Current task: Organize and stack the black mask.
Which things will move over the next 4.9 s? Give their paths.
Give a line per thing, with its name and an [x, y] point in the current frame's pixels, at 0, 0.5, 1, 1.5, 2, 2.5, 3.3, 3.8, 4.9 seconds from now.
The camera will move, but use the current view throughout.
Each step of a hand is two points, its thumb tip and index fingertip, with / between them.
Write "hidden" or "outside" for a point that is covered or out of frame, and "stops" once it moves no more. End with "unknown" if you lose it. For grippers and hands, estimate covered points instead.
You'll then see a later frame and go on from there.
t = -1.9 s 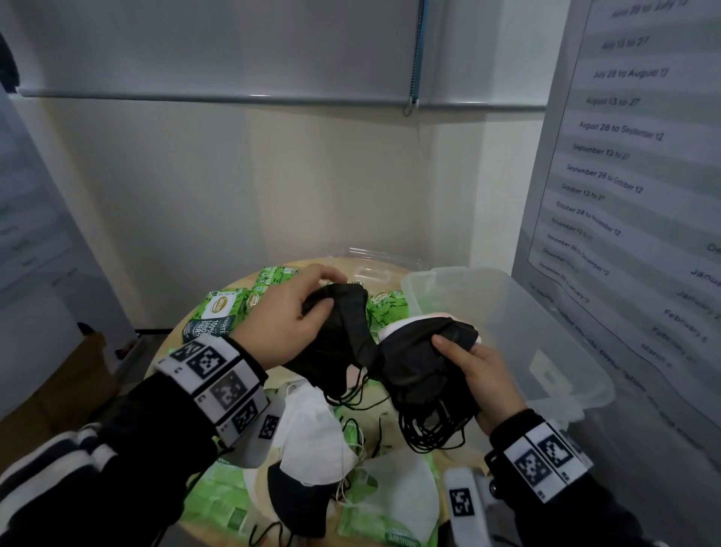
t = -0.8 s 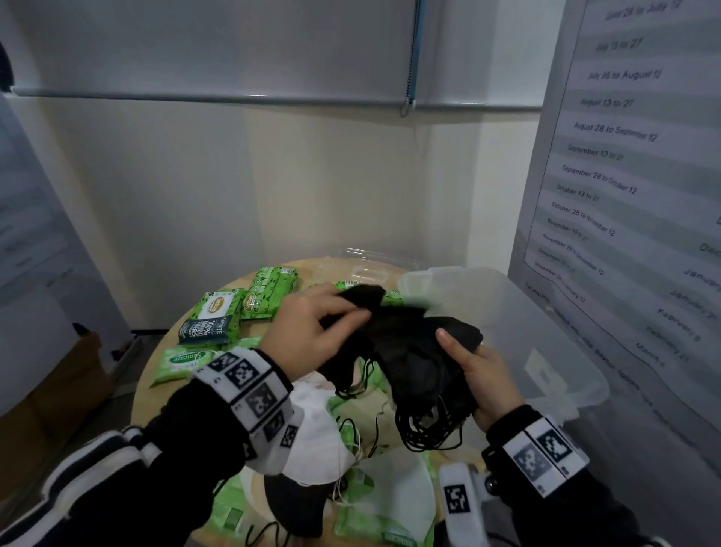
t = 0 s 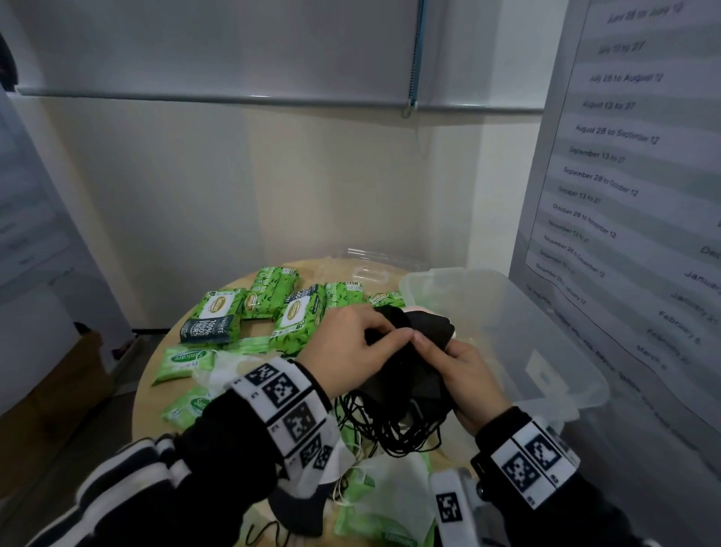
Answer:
stack of face masks: [421, 367] [421, 369] [411, 373] [401, 372] [404, 376] [400, 374] [404, 377] [407, 377] [415, 374]
small bunch of black masks: [385, 367] [347, 333] [372, 373] [386, 368] [393, 376] hidden hidden hidden hidden
single black mask: [302, 510] [302, 510] [302, 510] [302, 510] [302, 510] [302, 510] [312, 508] [294, 432] [310, 361]
white mask: [336, 460] [336, 460] [336, 460] [336, 460] [336, 460] [336, 460] [336, 460] [333, 433] [335, 320]
left hand: [411, 325]/[401, 331] [359, 311]/[361, 277] [388, 334]/[377, 330] [398, 325]/[408, 306] [399, 328]/[402, 311] [282, 477]/[265, 456] [307, 498]/[294, 447] [301, 425]/[291, 406] [326, 323]/[306, 348]
right hand: [416, 340]/[399, 334] [415, 351]/[412, 331] [403, 358]/[396, 349] [403, 360]/[398, 360] [403, 343]/[389, 349] [407, 355]/[402, 352] [412, 360]/[406, 354] [416, 359]/[411, 354] [423, 355]/[418, 352]

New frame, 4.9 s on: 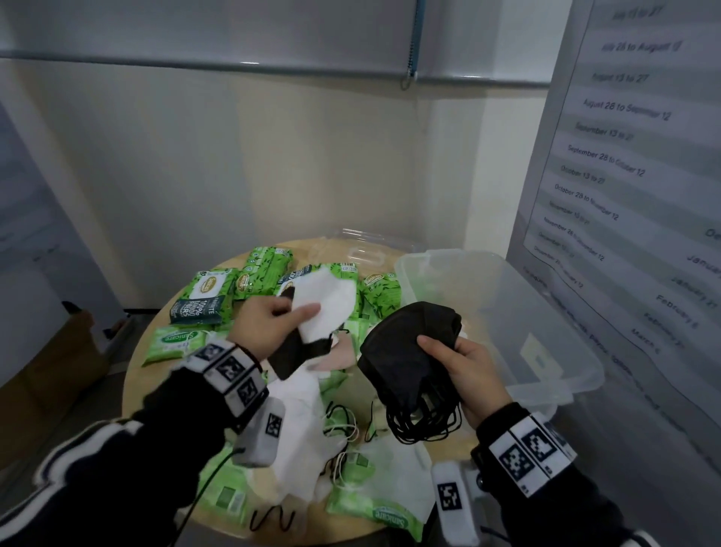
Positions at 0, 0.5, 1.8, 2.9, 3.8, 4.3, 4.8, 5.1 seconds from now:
stack of face masks: [409, 358] [413, 354] [412, 357] [405, 368] [408, 354] [403, 371] [412, 379] [411, 377]
single black mask: [293, 347] [327, 404] [361, 358] [394, 364] [393, 334] [372, 295] [323, 254] [304, 280]
white mask: [323, 302] [387, 373] [391, 400] hidden [355, 389] [372, 359] [399, 335] [396, 325]
left hand: [318, 305]/[297, 330] [387, 357]/[353, 366] [375, 324]/[369, 307] [387, 349]/[367, 349] [380, 312]/[377, 300] [353, 280]/[351, 276] [305, 238]/[286, 232] [291, 262]/[317, 262]
right hand: [418, 338]/[413, 335] [416, 331]/[405, 335] [400, 344]/[395, 346] [402, 357]/[393, 351] [403, 350]/[403, 334] [399, 331]/[391, 348] [408, 343]/[420, 358] [409, 333]/[409, 346]

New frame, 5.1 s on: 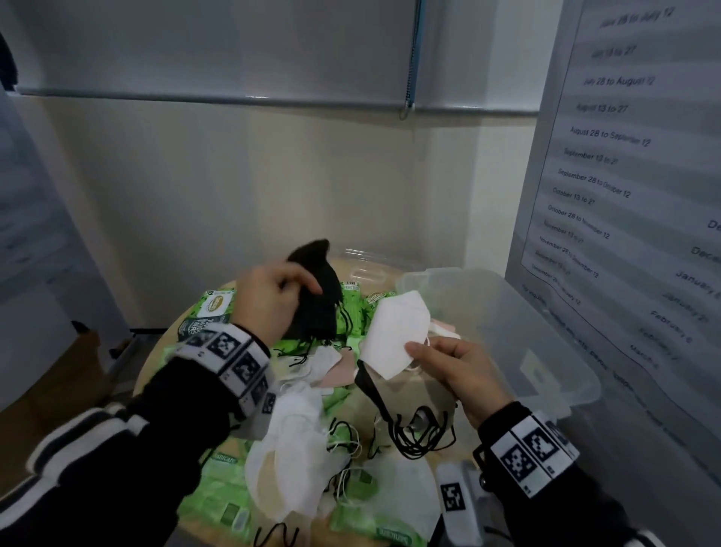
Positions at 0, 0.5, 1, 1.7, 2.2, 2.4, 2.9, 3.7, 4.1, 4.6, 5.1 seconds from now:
stack of face masks: [411, 389] [413, 383] [423, 376] [423, 384] [423, 389] [423, 386] [398, 387] [390, 380] [394, 380] [391, 381] [378, 378]
single black mask: [313, 293] [387, 319] [323, 362] [331, 394] [336, 392] [339, 383] [332, 387] [382, 376] hidden hidden hidden
white mask: [394, 333] [402, 334] [364, 317] [390, 362] [393, 358] [385, 340] [388, 353] [359, 320] [374, 347] [373, 347] [354, 329]
left hand: [297, 280]/[322, 279] [394, 348]/[396, 333] [356, 320]/[333, 336] [379, 354]/[370, 365] [380, 349]/[372, 362] [365, 340]/[352, 351] [377, 348]/[367, 358] [348, 333]/[348, 325] [363, 374]/[369, 361] [397, 377]/[395, 358] [357, 359]/[355, 351]
right hand: [409, 347]/[409, 359] [415, 332]/[398, 350] [430, 328]/[413, 341] [408, 368]/[399, 362] [406, 373]/[397, 362] [399, 367]/[399, 356] [405, 353]/[424, 387] [397, 365]/[399, 369] [398, 368]/[394, 360] [387, 377]/[383, 374] [407, 368]/[389, 352]

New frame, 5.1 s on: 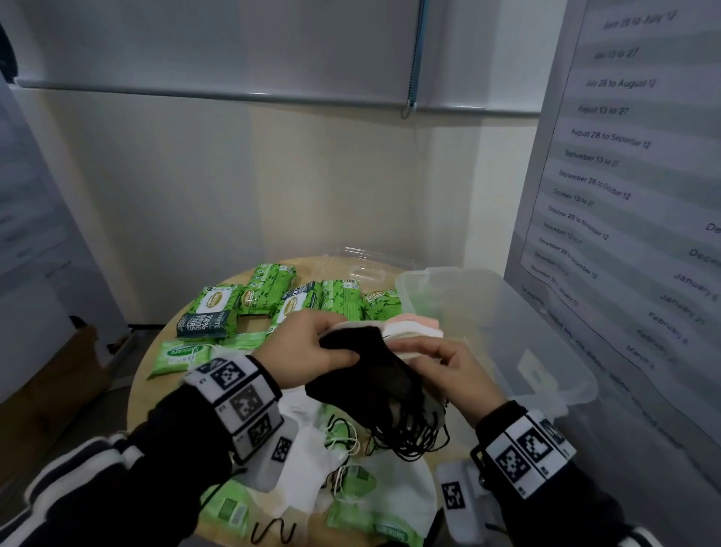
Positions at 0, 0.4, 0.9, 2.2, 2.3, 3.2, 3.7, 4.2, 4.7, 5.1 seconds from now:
stack of face masks: [377, 374] [358, 370] [373, 386] [392, 382] [387, 382] [400, 357] [399, 355] [400, 353] [403, 343] [399, 341]
left hand: [357, 356]/[356, 348] [335, 339]/[353, 333] [378, 367]/[390, 349] [389, 384]/[386, 355] [378, 382]/[384, 351] [393, 369]/[387, 325] [390, 362]/[386, 322] [391, 363]/[400, 311] [385, 351]/[387, 330] [386, 349]/[379, 328]
right hand: [406, 365]/[389, 349] [406, 369]/[391, 328] [396, 362]/[385, 362] [392, 356]/[385, 354] [398, 348]/[386, 351] [436, 306]/[430, 281] [424, 341]/[427, 282] [403, 342]/[426, 284] [426, 335]/[415, 343] [416, 363]/[391, 325]

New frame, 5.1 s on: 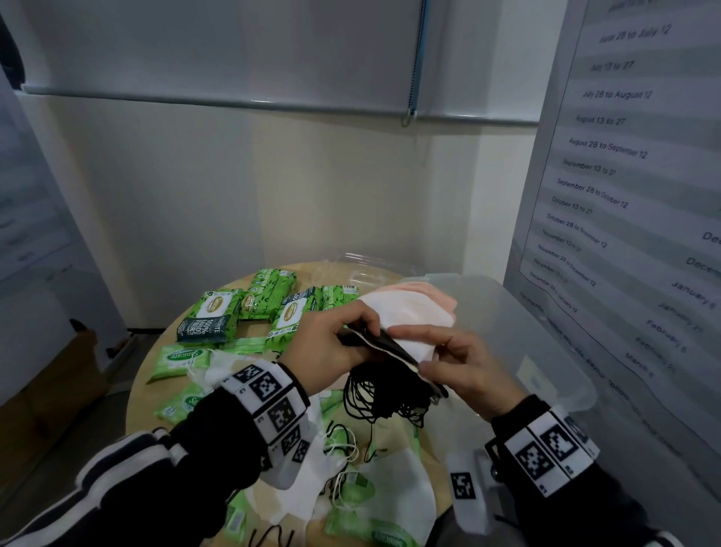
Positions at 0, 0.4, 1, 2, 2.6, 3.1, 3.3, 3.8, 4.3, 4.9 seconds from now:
stack of face masks: [398, 347] [396, 350] [394, 361] [381, 363] [388, 366] [338, 322] [345, 322] [379, 352] [379, 360] [388, 367]
left hand: [385, 355]/[378, 335] [382, 358]/[378, 334] [382, 366]/[387, 328] [372, 355]/[372, 352] [379, 355]/[378, 355] [334, 306]/[329, 301] [344, 312]/[339, 308] [352, 316]/[354, 340] [378, 345]/[376, 333] [387, 353]/[381, 317]
right hand: [415, 370]/[391, 331] [408, 379]/[389, 333] [409, 368]/[389, 344] [412, 374]/[420, 378] [416, 380]/[429, 379] [463, 339]/[453, 335] [415, 331]/[415, 325] [380, 322]/[386, 311] [376, 331]/[408, 313] [387, 334]/[382, 324]

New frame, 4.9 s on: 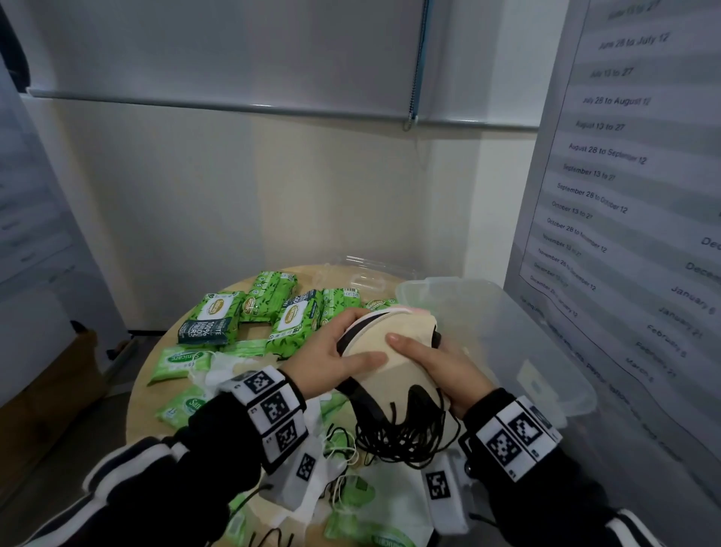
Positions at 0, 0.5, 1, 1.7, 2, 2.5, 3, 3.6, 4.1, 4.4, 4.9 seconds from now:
stack of face masks: [389, 370] [395, 381] [385, 392] [362, 344] [363, 342] [352, 358] [396, 375] [406, 381] [395, 370] [389, 372] [412, 382]
left hand: [388, 356]/[382, 320] [360, 404]/[378, 338] [394, 369]/[388, 360] [364, 348]/[360, 327] [374, 334]/[361, 326] [374, 359]/[365, 341] [376, 431]/[382, 316] [383, 438]/[386, 364] [380, 336]/[382, 332] [381, 343]/[371, 330] [335, 336]/[337, 354]
right hand: [388, 337]/[383, 327] [385, 353]/[377, 343] [377, 339]/[372, 345] [410, 363]/[406, 353] [395, 345]/[398, 341] [412, 321]/[430, 297] [387, 336]/[387, 337] [380, 334]/[377, 351] [414, 311]/[378, 333] [379, 363]/[377, 343] [404, 367]/[400, 353]

